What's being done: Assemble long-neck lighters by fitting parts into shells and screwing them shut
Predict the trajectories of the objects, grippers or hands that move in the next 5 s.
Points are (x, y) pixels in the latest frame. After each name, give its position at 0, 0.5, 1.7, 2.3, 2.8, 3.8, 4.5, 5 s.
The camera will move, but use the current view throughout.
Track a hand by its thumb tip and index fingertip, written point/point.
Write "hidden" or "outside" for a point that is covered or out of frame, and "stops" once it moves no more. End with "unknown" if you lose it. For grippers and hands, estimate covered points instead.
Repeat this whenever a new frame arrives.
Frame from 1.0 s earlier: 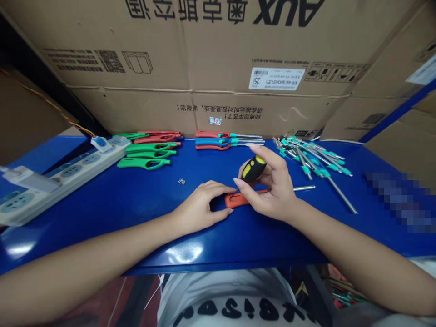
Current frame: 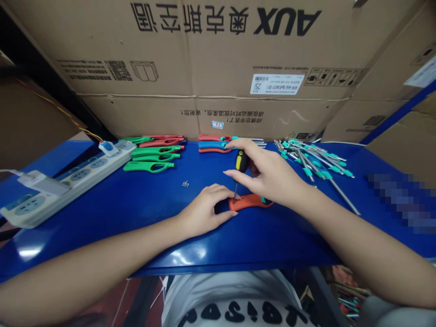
right hand: (229, 174)/(225, 150) (231, 181)/(228, 159) (229, 176)/(229, 164) (244, 169)/(230, 152) (251, 165)/(228, 142) (240, 171)/(230, 157) (251, 168)/(229, 153) (253, 162)/(228, 148)

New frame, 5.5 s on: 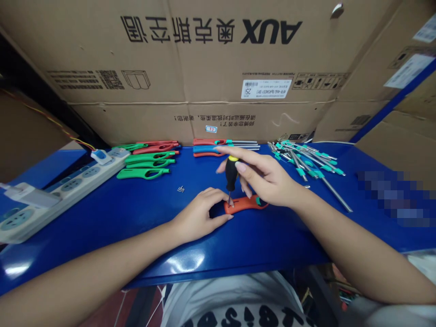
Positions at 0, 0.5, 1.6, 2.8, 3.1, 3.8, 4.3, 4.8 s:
black and yellow screwdriver: (231, 176) (231, 177) (238, 180) (233, 179) (231, 182) (233, 183) (241, 183) (292, 142)
left hand: (233, 216)/(233, 209) (233, 216)/(233, 208) (232, 216)/(233, 206) (232, 216)/(234, 206) (232, 216)/(234, 206) (232, 216)/(233, 206) (232, 217)/(234, 206) (215, 204)/(223, 194)
right hand: (239, 167)/(217, 153) (234, 171)/(217, 158) (225, 185)/(224, 171) (230, 183)/(214, 167) (236, 181)/(211, 164) (226, 185)/(221, 177) (224, 183)/(228, 178) (281, 142)/(282, 143)

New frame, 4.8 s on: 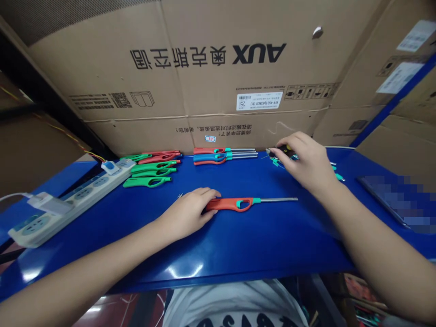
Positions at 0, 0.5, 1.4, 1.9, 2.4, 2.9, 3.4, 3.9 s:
black and yellow screwdriver: (283, 150) (283, 156) (277, 162) (274, 165) stops
orange long-neck lighter: (242, 203) (224, 171) (219, 166) stops
green lighter shell cover half: (154, 167) (154, 167) (168, 162) (158, 164) (162, 163) (233, 212) (233, 194) (233, 187)
green lighter shell base half: hidden hidden hidden hidden hidden (231, 215) (232, 197) (230, 195)
left hand: (213, 211)/(221, 200) (202, 176)/(205, 171) (175, 163)/(171, 161) (159, 165)/(155, 159) (162, 164)/(160, 166) (230, 219)/(229, 219) (222, 202)/(223, 185) (221, 201)/(223, 187)
right hand: (273, 150)/(275, 151) (274, 157)/(276, 157) (269, 172)/(264, 167) (261, 164)/(262, 171) (252, 172)/(261, 183) (238, 222)/(232, 214) (251, 199)/(250, 198) (249, 186)/(245, 186)

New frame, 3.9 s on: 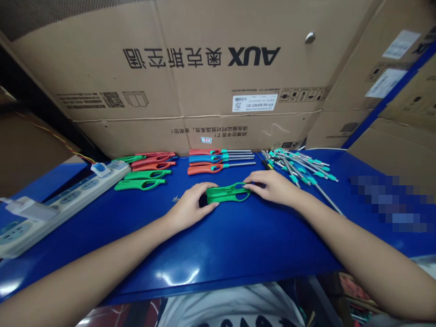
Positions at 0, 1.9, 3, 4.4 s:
green lighter shell base half: (227, 197) (233, 208) (219, 207) (221, 205)
metal lighter neck with teal tip and wires: hidden (295, 155) (262, 155) (246, 202)
left hand: (217, 204)/(219, 189) (223, 215)/(227, 207) (209, 216)/(216, 204) (218, 205)/(223, 196)
right hand: (245, 188)/(242, 188) (293, 160)/(293, 162) (269, 161)/(266, 160) (250, 203)/(251, 204)

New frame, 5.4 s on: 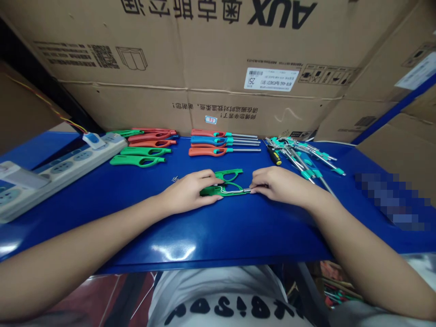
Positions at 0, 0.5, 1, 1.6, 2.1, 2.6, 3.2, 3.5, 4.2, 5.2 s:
metal lighter neck with teal tip and wires: (249, 190) (250, 190) (251, 190) (250, 191) (253, 187) (281, 186) (281, 186) (282, 185) (253, 184) (252, 186)
left hand: (221, 198)/(227, 185) (222, 198)/(226, 184) (224, 197)/(228, 183) (224, 196)/(228, 184) (223, 197)/(227, 184) (223, 196)/(226, 185) (222, 195)/(226, 185) (220, 195)/(225, 182) (218, 186)/(222, 186) (218, 186)/(220, 188)
right hand: (253, 189)/(255, 195) (255, 189)/(257, 195) (261, 189)/(259, 196) (253, 193)/(251, 194) (244, 190)/(241, 186) (233, 195)/(231, 192) (232, 194)/(233, 191) (233, 192)/(234, 191) (236, 187)/(240, 188) (236, 196)/(238, 193)

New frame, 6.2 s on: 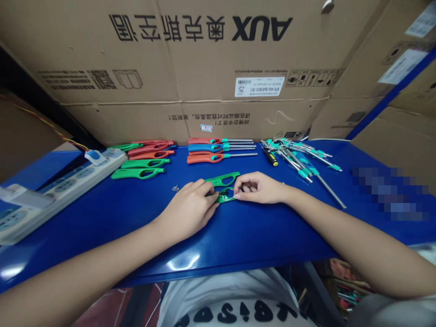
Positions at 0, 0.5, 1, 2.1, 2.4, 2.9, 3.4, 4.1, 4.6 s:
metal lighter neck with teal tip and wires: (251, 189) (275, 180) (273, 179) (249, 191) (250, 191) (248, 193) (247, 193) (260, 189) (260, 189)
left hand: (217, 204)/(216, 199) (223, 205)/(225, 193) (223, 205)/(225, 194) (220, 205)/(231, 201) (221, 205)/(230, 200) (222, 204)/(231, 197) (221, 204)/(230, 200) stops
right hand: (235, 198)/(237, 196) (236, 192)/(234, 193) (235, 191)/(234, 194) (243, 197)/(238, 198) (243, 198)/(240, 199) (243, 203)/(242, 199) (243, 203)/(240, 199) (273, 155)/(267, 152) (276, 158)/(272, 151)

